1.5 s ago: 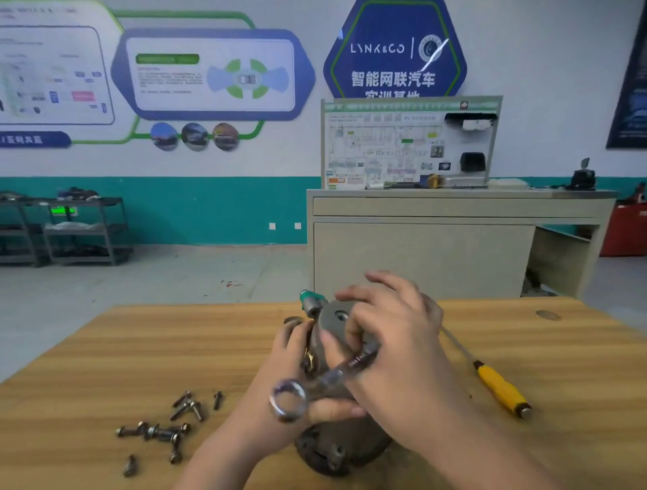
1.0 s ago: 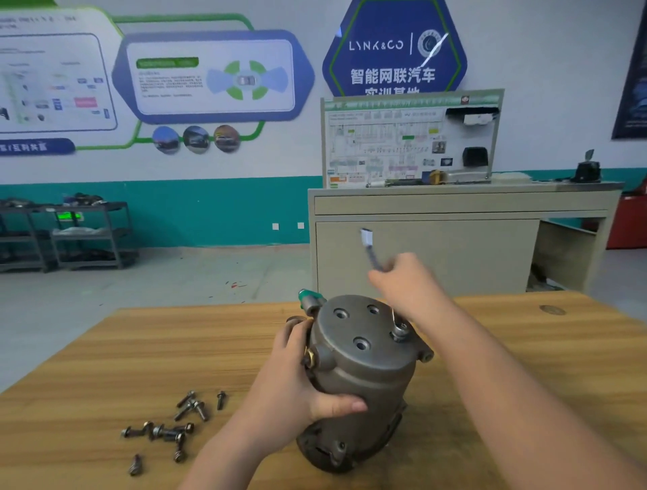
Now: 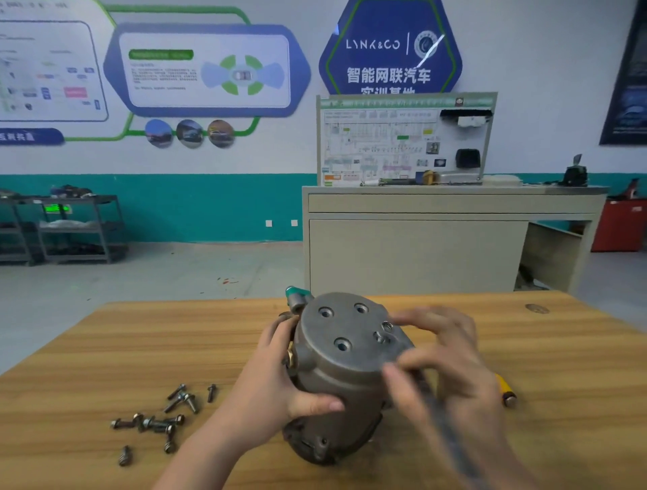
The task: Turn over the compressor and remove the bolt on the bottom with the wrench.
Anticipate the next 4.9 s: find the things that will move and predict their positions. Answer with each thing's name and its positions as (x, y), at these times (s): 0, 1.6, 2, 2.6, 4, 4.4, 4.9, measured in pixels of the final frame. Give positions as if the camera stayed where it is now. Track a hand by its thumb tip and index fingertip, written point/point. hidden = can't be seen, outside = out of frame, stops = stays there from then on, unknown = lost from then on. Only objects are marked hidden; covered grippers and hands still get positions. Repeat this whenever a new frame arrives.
gray metal compressor casing: (342, 374) hidden hidden (318, 384) (322, 395) (327, 387) (325, 396)
compressor pulley and inner assembly: (329, 451) hidden hidden (322, 484) (323, 478) (320, 471) (320, 470)
silver offset ring wrench: (430, 402) hidden hidden outside (479, 393) (388, 285) (453, 460)
steel bolt: (378, 337) (378, 337) (378, 337) (378, 337) (350, 351) (358, 335) (356, 358)

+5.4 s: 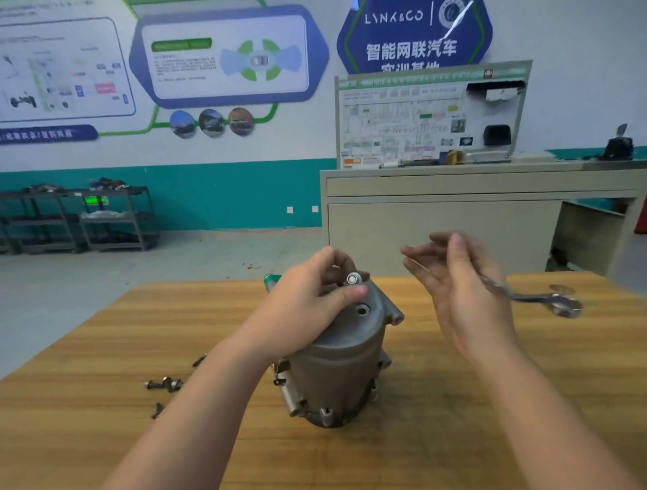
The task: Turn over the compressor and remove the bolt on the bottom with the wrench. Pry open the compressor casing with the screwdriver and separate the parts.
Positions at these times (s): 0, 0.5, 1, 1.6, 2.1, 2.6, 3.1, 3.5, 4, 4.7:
gray metal compressor casing: (334, 354) (328, 348) (328, 344) (318, 345) (318, 355) (371, 332) (353, 335) (340, 332) (340, 338) (331, 337)
compressor pulley and inner assembly: (332, 416) (334, 416) (332, 410) (334, 409) (392, 368) (432, 340) (410, 337) (402, 350) (396, 347) (391, 354)
silver offset ring wrench: (495, 287) (413, 308) (472, 330) (480, 379) (470, 376) stops
yellow-handled screwdriver: (491, 345) (491, 345) (491, 345) (491, 345) (491, 345) (491, 345) (491, 345) (481, 328) (485, 298) (422, 232)
steel bolt: (354, 279) hidden hidden hidden hidden (202, 407) stops
left hand: (367, 286)/(364, 275) (218, 354)/(210, 357) (350, 259)/(330, 238) (342, 320)/(327, 254) (340, 379)/(326, 256) (367, 330)/(342, 273) (326, 320)/(312, 269) (311, 282)/(301, 254) (338, 313)/(324, 312) (325, 303)/(327, 310)
right hand: (455, 233)/(429, 240) (363, 288)/(357, 269) (445, 285)/(427, 294) (426, 332)/(415, 323) (354, 342)/(332, 344) (440, 312)/(426, 315) (403, 322)/(410, 301) (460, 315)/(468, 318) (488, 299)/(495, 323) (430, 157)/(430, 181)

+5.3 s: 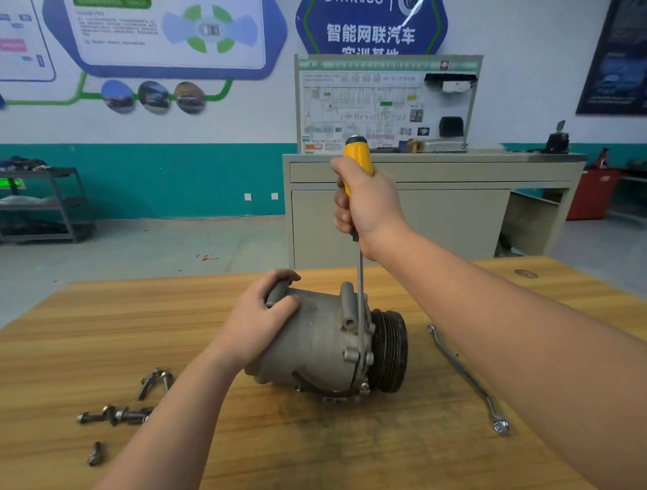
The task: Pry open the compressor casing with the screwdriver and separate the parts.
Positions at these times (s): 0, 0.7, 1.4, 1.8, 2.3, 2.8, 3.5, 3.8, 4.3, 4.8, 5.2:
gray metal compressor casing: (308, 341) (314, 339) (317, 342) (319, 341) (332, 339) (318, 337) (312, 338) (310, 335) (318, 333) (401, 312) (420, 298)
compressor pulley and inner assembly: (385, 351) (387, 348) (393, 350) (389, 344) (382, 344) (380, 348) (377, 356) (384, 366) (388, 380) (415, 404) (400, 391)
yellow-handled screwdriver: (359, 232) (431, 188) (322, 233) (458, 300) (463, 339) (486, 359) stops
left hand: (296, 294)/(305, 277) (292, 300)/(284, 262) (296, 300)/(294, 273) (294, 303)/(281, 265) (316, 314)/(288, 266) (303, 320)/(261, 308) unknown
right hand: (332, 168)/(344, 183) (432, 99)/(428, 138) (259, 231)/(287, 231) (456, 337)/(451, 312) (445, 318)/(441, 312) (380, 298)/(376, 298) (393, 306)/(395, 297) (321, 278)/(330, 302) (349, 292)/(368, 305) (447, 302)/(423, 294) (467, 304)/(438, 295)

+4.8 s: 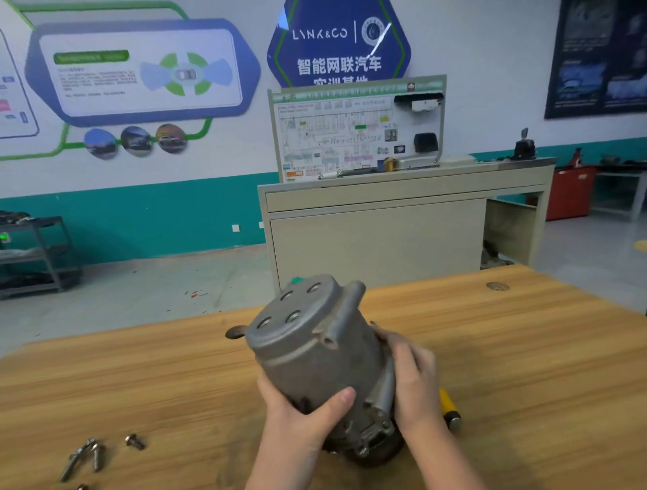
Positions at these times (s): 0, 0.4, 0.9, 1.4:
gray metal compressor casing: (321, 359) (344, 341) (321, 307) (180, 353)
compressor pulley and inner assembly: (376, 450) (361, 436) (347, 419) (347, 419)
left hand: (361, 415)/(288, 346) (370, 387)/(315, 306) (349, 351)/(290, 281) (144, 332)/(226, 319)
right hand: (386, 337)/(361, 331) (410, 336)/(383, 327) (408, 293)/(372, 291) (122, 305)/(169, 267)

